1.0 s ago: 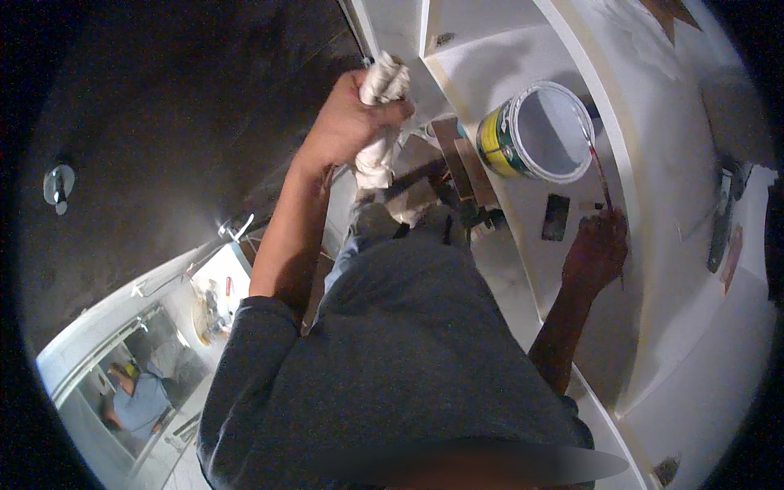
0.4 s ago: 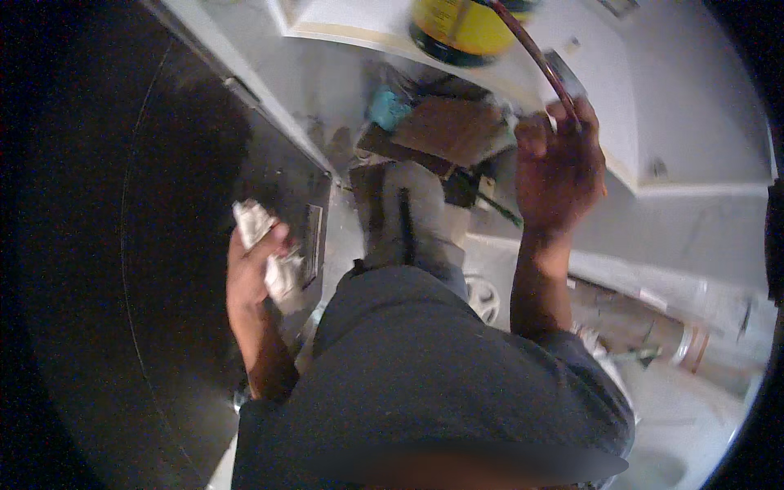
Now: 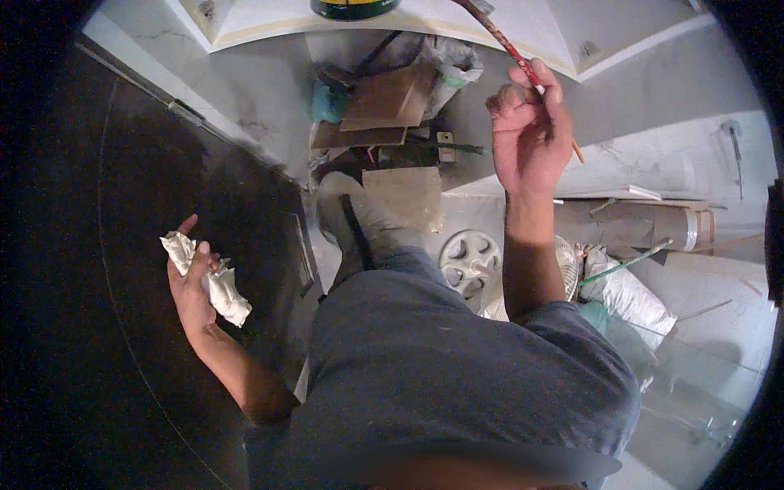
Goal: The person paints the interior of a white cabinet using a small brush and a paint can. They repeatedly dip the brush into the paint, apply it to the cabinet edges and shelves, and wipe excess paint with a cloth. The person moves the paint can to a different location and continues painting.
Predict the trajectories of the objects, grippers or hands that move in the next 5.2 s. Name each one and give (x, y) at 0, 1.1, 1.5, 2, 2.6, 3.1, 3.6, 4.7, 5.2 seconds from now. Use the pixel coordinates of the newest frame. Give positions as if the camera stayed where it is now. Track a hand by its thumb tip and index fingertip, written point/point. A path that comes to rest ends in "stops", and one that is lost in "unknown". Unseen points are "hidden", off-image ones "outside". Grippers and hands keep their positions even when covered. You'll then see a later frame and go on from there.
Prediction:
green and yellow paint can: (353, 7) (353, 7) (353, 7) outside outside (476, 209) (506, 236) (538, 240) (541, 241)
thin red-handled paintbrush: (511, 50) (566, 113) (573, 173) (576, 198) (567, 201) (585, 271) (554, 299) (544, 244) (546, 245)
crumpled white cloth: (211, 279) (207, 279) (208, 246) (331, 16) (317, 64) (416, 233) (459, 258) (481, 263) (480, 264)
left hand: (207, 243)/(193, 221) (206, 242)/(187, 213) (185, 205)/(184, 196) outside outside (452, 204)/(445, 201) (485, 235)/(478, 221) (513, 236)/(504, 222) (512, 236)/(503, 222)
right hand: (561, 96)/(534, 62) (605, 173)/(588, 141) (598, 214)/(585, 187) (593, 234)/(581, 213) (578, 240)/(571, 217) (588, 320)/(586, 304) (554, 322)/(557, 321) (540, 258)/(544, 246) (542, 257)/(545, 246)

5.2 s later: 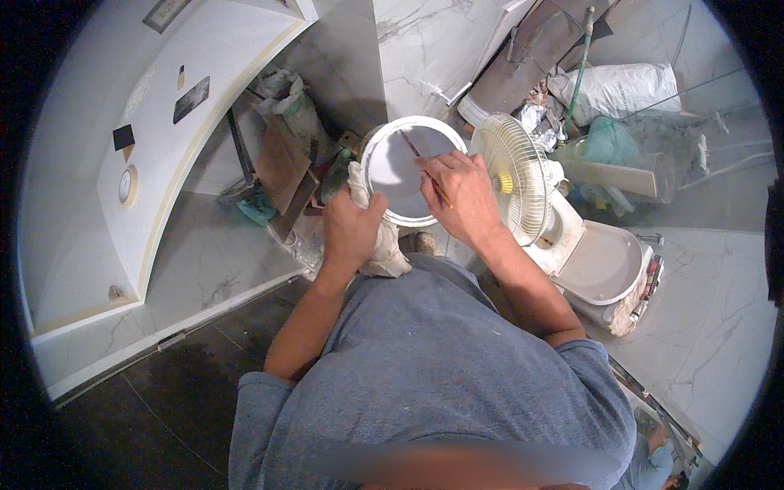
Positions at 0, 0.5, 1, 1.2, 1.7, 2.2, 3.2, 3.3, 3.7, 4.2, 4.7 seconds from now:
green and yellow paint can: (410, 169) (413, 166) (415, 167) (415, 168) (403, 165) (399, 184) (410, 189) stops
thin red-handled paintbrush: (421, 164) (419, 161) (425, 159) (419, 163) (443, 171) (447, 199) (436, 192) (437, 193) (444, 205) (438, 198) (344, 167)
crumpled white cloth: (382, 244) (385, 241) (386, 242) (387, 243) (380, 239) (395, 234) (401, 233) (403, 233) (375, 272) (341, 350) (334, 324)
left hand: (380, 195)/(370, 188) (382, 193)/(372, 186) (383, 194)/(374, 183) (384, 195)/(376, 184) (375, 191)/(363, 194) (387, 203)/(382, 210) (399, 203)/(388, 207) (400, 205)/(389, 209) (374, 250)/(367, 256) (327, 326)/(323, 329) (332, 296)/(323, 295)
right hand: (428, 180)/(424, 166) (429, 178)/(421, 162) (433, 178)/(424, 161) (429, 180)/(422, 165) (462, 177)/(451, 173) (464, 202)/(457, 200) (447, 194)/(443, 192) (448, 196)/(444, 196) (450, 204)/(448, 203) (464, 202)/(457, 202) (392, 174)/(370, 175)

